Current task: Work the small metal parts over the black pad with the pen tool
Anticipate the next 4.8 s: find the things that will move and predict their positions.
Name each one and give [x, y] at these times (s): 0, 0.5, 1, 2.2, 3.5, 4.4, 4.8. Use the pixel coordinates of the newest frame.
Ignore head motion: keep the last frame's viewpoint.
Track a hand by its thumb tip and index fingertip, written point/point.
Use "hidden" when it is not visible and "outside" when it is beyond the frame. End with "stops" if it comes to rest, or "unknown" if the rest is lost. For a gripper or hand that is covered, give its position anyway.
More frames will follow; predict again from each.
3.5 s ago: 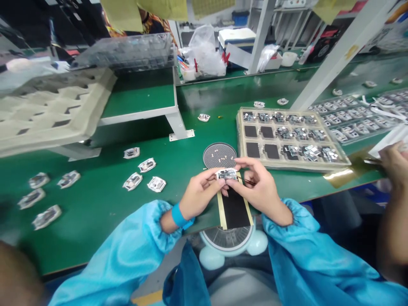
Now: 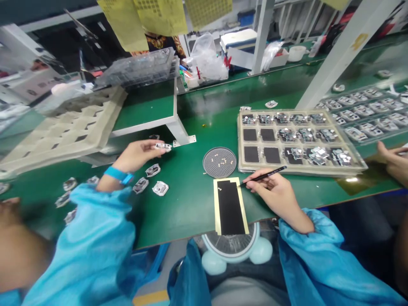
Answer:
black pen-like tweezers: [265, 175] [253, 172] [254, 183] [257, 186] [277, 181] [271, 157] [240, 180]
small white housing: [163, 146] [213, 194] [212, 192] [208, 193] [211, 197] [201, 197] [208, 188]
small metallic circuit board: hidden hidden hidden hidden hidden [260, 160] [225, 188]
left hand: [166, 145]/[164, 141] [229, 189]/[230, 186] [225, 192]/[228, 184] [223, 196]/[230, 187] [224, 193]/[229, 180] [223, 181]/[223, 179] [221, 186]/[226, 171]
right hand: [248, 182]/[251, 178] [238, 178]/[241, 174] [242, 189]/[245, 185] [239, 194]/[239, 189] [277, 173]/[275, 186] [256, 163]/[257, 162] [230, 187]/[237, 192]

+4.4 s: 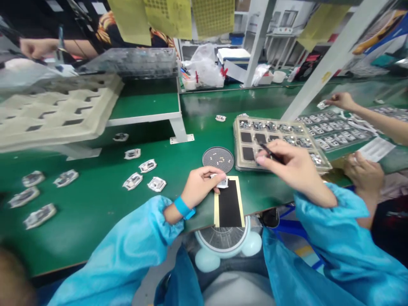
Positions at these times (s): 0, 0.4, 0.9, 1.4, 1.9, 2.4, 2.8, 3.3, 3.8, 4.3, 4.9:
black pen-like tweezers: [270, 153] [242, 175] [242, 172] [242, 172] [243, 172] [242, 174] [240, 174] [241, 174] [241, 176] [238, 179] [223, 147]
small white housing: [221, 181] [225, 175] [228, 174] [229, 174] [230, 175] [231, 176] [232, 178] [230, 178] [225, 179] [220, 179] [153, 139]
small metallic circuit board: [261, 156] [228, 180] [229, 175] [229, 176] [230, 175] [231, 177] [232, 178] [230, 178] [225, 180] [220, 180] [153, 139]
left hand: [226, 175]/[223, 175] [224, 180]/[226, 167] [227, 186]/[228, 169] [230, 187]/[228, 169] [229, 185]/[230, 170] [233, 188]/[230, 173] [232, 185]/[231, 175] [233, 183]/[230, 184] [227, 184]/[227, 186] [221, 183]/[223, 185] [164, 143]/[161, 147]
right hand: [258, 158]/[258, 158] [233, 181]/[238, 185] [233, 177]/[237, 185] [233, 177]/[238, 187] [233, 176]/[238, 185] [232, 182]/[235, 177] [230, 183]/[233, 179] [229, 182]/[234, 181] [230, 182]/[231, 175] [231, 181]/[226, 180] [222, 148]/[222, 149]

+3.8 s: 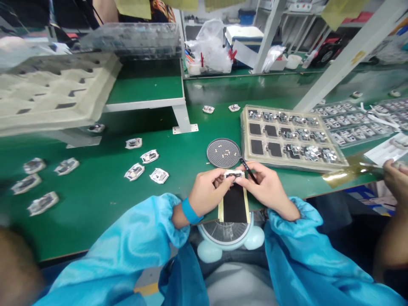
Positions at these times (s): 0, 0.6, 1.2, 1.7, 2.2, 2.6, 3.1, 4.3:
black pen-like tweezers: [249, 171] [246, 174] [231, 138] [286, 171] [280, 169] [260, 166] [259, 166] [261, 175]
small white housing: [233, 174] [228, 174] [154, 127] [148, 116] stops
small white housing: [208, 110] [208, 110] [208, 110] [208, 110] [218, 135] [227, 155] [232, 173] [229, 175]
small metallic circuit board: [233, 175] [228, 174] [154, 127] [148, 116] stops
left hand: [233, 178]/[233, 180] [227, 177]/[228, 179] [166, 132]/[162, 136] [195, 141]/[186, 149] [210, 113]/[201, 112] [228, 169]/[221, 151] [231, 183]/[232, 170] [230, 175]/[232, 170]
right hand: [237, 177]/[238, 169] [238, 176]/[233, 174] [229, 140]/[229, 141] [276, 172]/[274, 174] [270, 171]/[269, 170] [246, 169]/[247, 165] [247, 169]/[247, 166] [247, 177]/[248, 175]

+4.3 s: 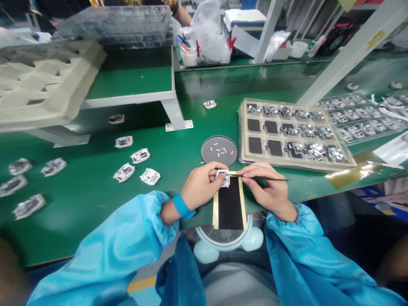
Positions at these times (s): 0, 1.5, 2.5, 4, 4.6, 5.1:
black pen-like tweezers: [259, 178] [257, 176] [324, 141] [242, 166] [241, 168] [239, 170]
small metallic circuit board: [296, 149] [296, 149] [299, 149] [226, 173] [226, 174] [224, 176]
left hand: [226, 176]/[228, 171] [223, 179]/[227, 171] [221, 165]/[223, 168] [226, 180]/[228, 162] [228, 178]/[229, 167] [225, 180]/[227, 175]
right hand: [243, 179]/[244, 178] [246, 182]/[248, 180] [303, 149]/[306, 141] [230, 176]/[234, 179] [226, 177]/[230, 175] [225, 180]/[230, 178]

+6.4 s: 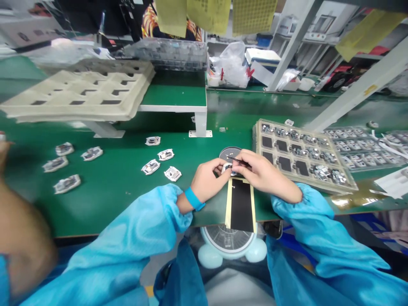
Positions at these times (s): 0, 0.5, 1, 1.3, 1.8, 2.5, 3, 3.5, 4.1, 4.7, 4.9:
black pen-like tweezers: [240, 162] [248, 153] [242, 166] [241, 150] [281, 181] [275, 176] [269, 176] [279, 177] [284, 187] [276, 189] [273, 191]
small white housing: [228, 168] [230, 167] [228, 168] [227, 169] [204, 148] [173, 120] stops
small white housing: [190, 117] [190, 117] [190, 117] [190, 117] [190, 117] [211, 146] [241, 183] [240, 180] [243, 181] [239, 180] [239, 180]
small metallic circuit board: [228, 169] [231, 168] [229, 168] [227, 170] [204, 149] [173, 120] stops
right hand: [236, 167]/[235, 168] [242, 161]/[242, 159] [237, 169]/[236, 168] [242, 152]/[242, 154] [275, 177]/[270, 186] [263, 177]/[262, 176] [256, 177]/[256, 176] [265, 177]/[267, 177] [268, 186]/[271, 185] [256, 189]/[258, 185] [254, 190]/[254, 185]

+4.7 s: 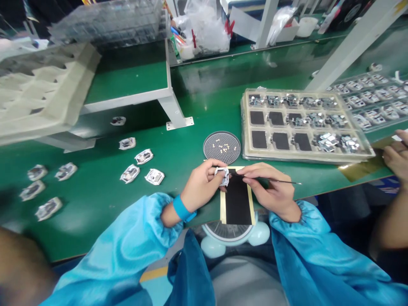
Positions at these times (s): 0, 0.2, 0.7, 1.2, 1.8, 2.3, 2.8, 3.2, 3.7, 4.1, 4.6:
black pen-like tweezers: [268, 178] [265, 180] [262, 178] [262, 178] [263, 179] [263, 190] [261, 171] [312, 176] [352, 138] [351, 129] [252, 163]
small metallic circuit board: hidden hidden hidden hidden hidden hidden hidden hidden [323, 140] [330, 141] [234, 173]
left hand: [230, 173]/[227, 168] [229, 173]/[228, 168] [228, 173]/[228, 168] [229, 169]/[230, 164] [226, 168]/[226, 161] [225, 164]/[225, 158] [225, 166]/[227, 158] [228, 173]/[222, 160] [232, 174]/[227, 168] [231, 176]/[229, 172] [223, 175]/[226, 158]
right hand: [246, 181]/[245, 178] [244, 181]/[241, 178] [242, 181]/[239, 177] [241, 183]/[240, 177] [241, 184]/[241, 178] [242, 187]/[237, 182] [248, 175]/[249, 174] [334, 149]/[311, 165] [323, 144]/[329, 143] [337, 136]/[327, 128] [239, 176]/[240, 175]

